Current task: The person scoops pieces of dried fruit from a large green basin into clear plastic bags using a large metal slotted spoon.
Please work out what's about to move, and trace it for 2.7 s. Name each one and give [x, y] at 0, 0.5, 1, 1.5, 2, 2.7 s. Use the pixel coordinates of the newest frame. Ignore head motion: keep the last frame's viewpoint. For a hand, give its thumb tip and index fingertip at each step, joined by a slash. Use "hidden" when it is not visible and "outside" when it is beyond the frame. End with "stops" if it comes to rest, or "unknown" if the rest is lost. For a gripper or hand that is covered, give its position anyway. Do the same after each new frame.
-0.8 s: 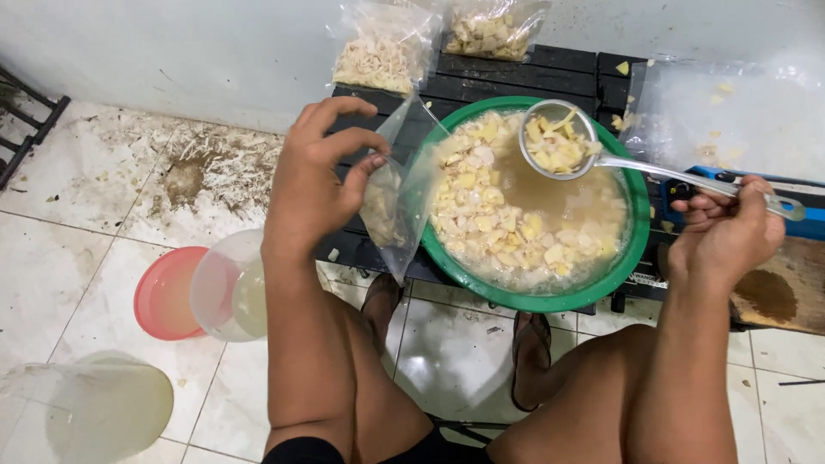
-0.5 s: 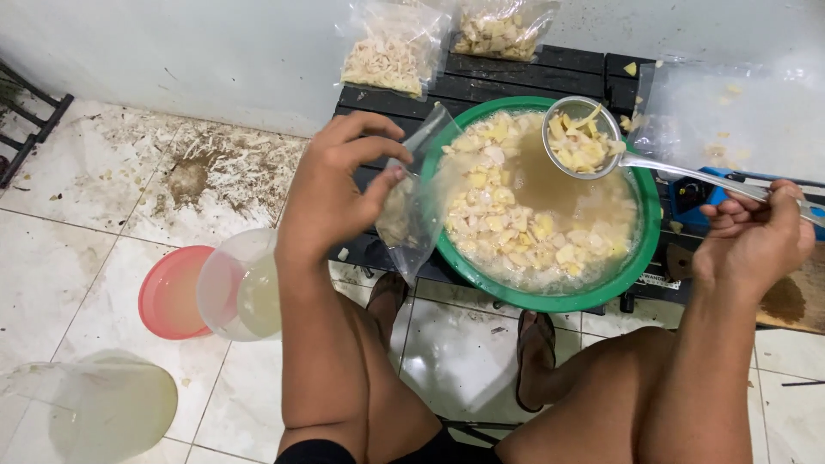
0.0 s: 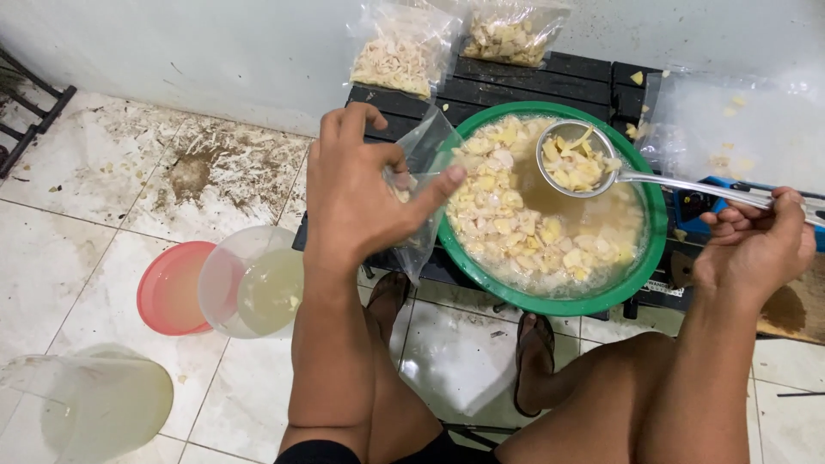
metal slotted spoon: [637, 177] [643, 178] [648, 169] [585, 149] [515, 155] [477, 181]
partly filled clear plastic bag: [419, 200] [437, 208] [442, 207] [413, 224] [398, 239] [385, 232]
left hand: [460, 173]/[406, 190] [455, 226]/[463, 225] [426, 194]/[445, 186] [426, 174]/[431, 176] [419, 175]/[424, 178] [382, 163]/[396, 174]
right hand: [782, 199]/[769, 196] [784, 201]/[772, 197] [792, 199]/[781, 201] [789, 128]/[773, 125] [647, 83]/[651, 86] [563, 159]/[557, 158]

